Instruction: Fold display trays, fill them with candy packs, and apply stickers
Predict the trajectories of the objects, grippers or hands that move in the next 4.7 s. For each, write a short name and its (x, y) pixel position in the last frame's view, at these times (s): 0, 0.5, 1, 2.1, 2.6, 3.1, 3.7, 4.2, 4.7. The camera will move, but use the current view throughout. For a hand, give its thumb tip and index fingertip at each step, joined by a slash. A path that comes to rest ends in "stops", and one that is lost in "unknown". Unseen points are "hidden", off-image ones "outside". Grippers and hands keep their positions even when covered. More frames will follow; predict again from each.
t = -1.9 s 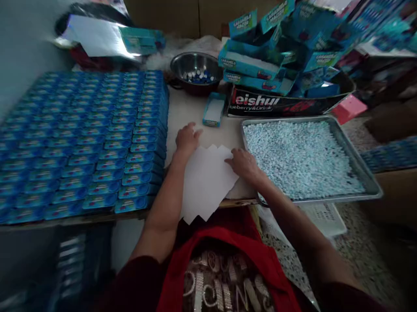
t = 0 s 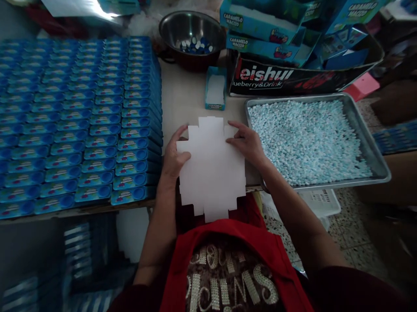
white card blank folded into teal display tray: (212, 168) (217, 170) (219, 164) (222, 179) (227, 180) (228, 177) (222, 179) (226, 184) (218, 165)
left hand: (193, 155)/(188, 129) (197, 139)/(195, 135) (193, 133)/(186, 136) (213, 141)/(212, 145) (207, 146)/(203, 147) (211, 140)/(210, 149) (215, 149)/(214, 146) (209, 151)/(210, 137) (199, 178)/(196, 174)
right hand: (228, 140)/(228, 123) (235, 137)/(228, 137) (242, 140)/(249, 123) (226, 147)/(221, 145) (233, 154)/(226, 143) (232, 153)/(233, 142) (223, 149)/(223, 147) unknown

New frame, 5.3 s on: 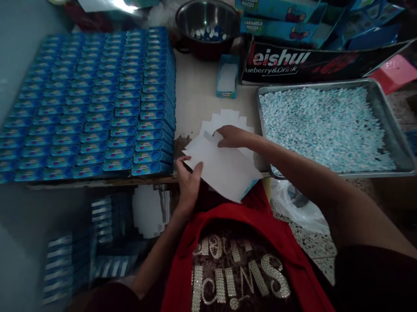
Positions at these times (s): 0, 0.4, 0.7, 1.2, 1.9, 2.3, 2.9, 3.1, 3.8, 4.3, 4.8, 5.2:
white card blank folded into teal display tray: (223, 166) (233, 172) (234, 173) (234, 174) (234, 176) (234, 175) (228, 154) (225, 152) (224, 153) (224, 166) (219, 155) (221, 157)
left hand: (201, 164)/(189, 159) (217, 158)/(219, 148) (224, 148)/(224, 147) (223, 140)/(219, 149) (223, 151)/(224, 148) (215, 148)/(217, 145) (219, 162)/(217, 166) (225, 155)/(221, 162) (220, 164)/(213, 164) (215, 148)/(215, 155) (217, 158)/(214, 161) (212, 170)/(212, 168)
right hand: (222, 146)/(214, 142) (241, 153)/(233, 147) (244, 148)/(239, 144) (242, 152)/(238, 138) (234, 150)/(233, 147) (219, 150)/(220, 153) (205, 142)/(199, 137) (229, 155)/(226, 151) (225, 168)/(229, 165) (251, 151)/(241, 157) (233, 162)/(228, 159) (231, 169)/(228, 167)

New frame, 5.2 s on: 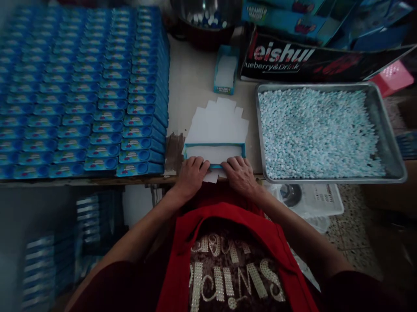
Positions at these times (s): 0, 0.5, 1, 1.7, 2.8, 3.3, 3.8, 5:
white card blank folded into teal display tray: (215, 155) (212, 158) (212, 63) (206, 65) stops
white card blank folded into teal display tray: (216, 133) (216, 133) (215, 148) (222, 155) (206, 156) (210, 165) (213, 171) (224, 157)
left hand: (204, 169)/(205, 167) (210, 172)/(203, 172) (212, 120)/(205, 100) (215, 130)/(209, 113) unknown
right hand: (225, 169)/(221, 167) (218, 171)/(223, 167) (227, 75)/(222, 72) (249, 122)/(247, 118) (242, 141)/(240, 130) unknown

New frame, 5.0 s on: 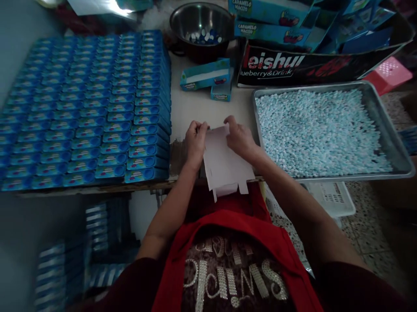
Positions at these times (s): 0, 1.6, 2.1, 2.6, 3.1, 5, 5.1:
white card blank folded into teal display tray: (226, 161) (211, 149) (211, 163) (219, 156) (220, 177) (219, 160) (215, 159)
left hand: (207, 125)/(204, 132) (183, 183)/(183, 177) (198, 170)/(191, 172) (184, 128)/(191, 122) (203, 158)/(210, 152) (205, 177)/(205, 174) (212, 169)/(209, 173)
right hand: (231, 140)/(225, 125) (228, 124)/(239, 128) (213, 146)/(208, 138) (227, 139)/(219, 134) (232, 164)/(223, 150) unknown

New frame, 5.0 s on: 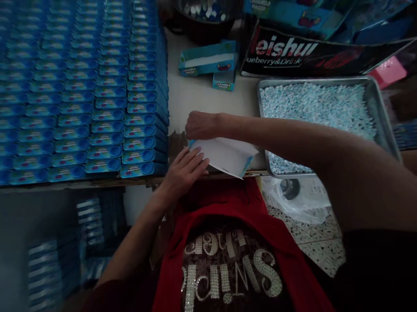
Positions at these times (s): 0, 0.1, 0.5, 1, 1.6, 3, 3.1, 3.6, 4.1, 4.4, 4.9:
white card blank folded into teal display tray: (207, 60) (207, 60) (207, 60) (207, 60) (207, 60) (207, 60) (207, 60) (207, 60) (207, 60) (206, 60) (184, 70)
white card blank folded into teal display tray: (222, 154) (217, 153) (216, 151) (213, 153) (219, 148) (212, 148) (212, 142) (201, 144) (206, 133) stops
teal display tray with white inside: hidden hidden hidden hidden hidden (297, 10) (297, 10) outside (263, 108) (246, 123) (244, 113)
left hand: (207, 172)/(207, 169) (214, 164)/(211, 168) (219, 153)/(214, 156) (211, 164)/(206, 164) (209, 131)/(209, 136) (214, 165)/(210, 161) (213, 164)/(212, 158) (199, 168)/(214, 150) (205, 133)/(211, 126) (198, 70)/(200, 68) (197, 78)/(188, 74)

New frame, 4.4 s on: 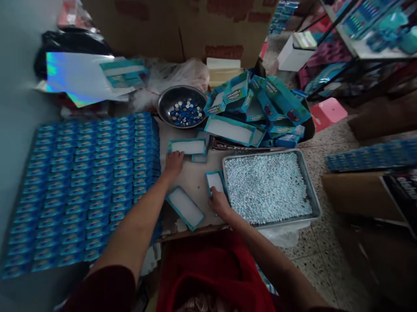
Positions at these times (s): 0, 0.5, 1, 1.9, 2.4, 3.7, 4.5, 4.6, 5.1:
white card blank folded into teal display tray: (187, 147) (172, 153) (170, 156) stops
white card blank folded into teal display tray: (186, 208) (186, 208) (182, 204) (180, 196) stops
teal display tray with white inside: (201, 150) (201, 150) (190, 152) (188, 149) stops
bunch of blue candy packs: (143, 230) (143, 230) (143, 230) (148, 227) (145, 229) (208, 175) stops
bunch of blue candy packs: hidden hidden hidden hidden hidden (146, 209) (205, 207) (208, 203) (211, 197)
left hand: (181, 160)/(183, 154) (181, 161)/(175, 156) (199, 222)/(197, 218) (141, 238)/(140, 225) (138, 273)/(138, 266) (138, 213)/(139, 200) (188, 225)/(189, 213) (198, 220)/(196, 206) (206, 207)/(201, 197)
right hand: (211, 198)/(210, 191) (205, 171)/(205, 169) (196, 173)/(195, 170) (144, 251)/(139, 228) (144, 237)/(129, 226) (144, 220)/(140, 201) (205, 222)/(198, 211) (208, 217)/(202, 207) (207, 209)/(200, 195)

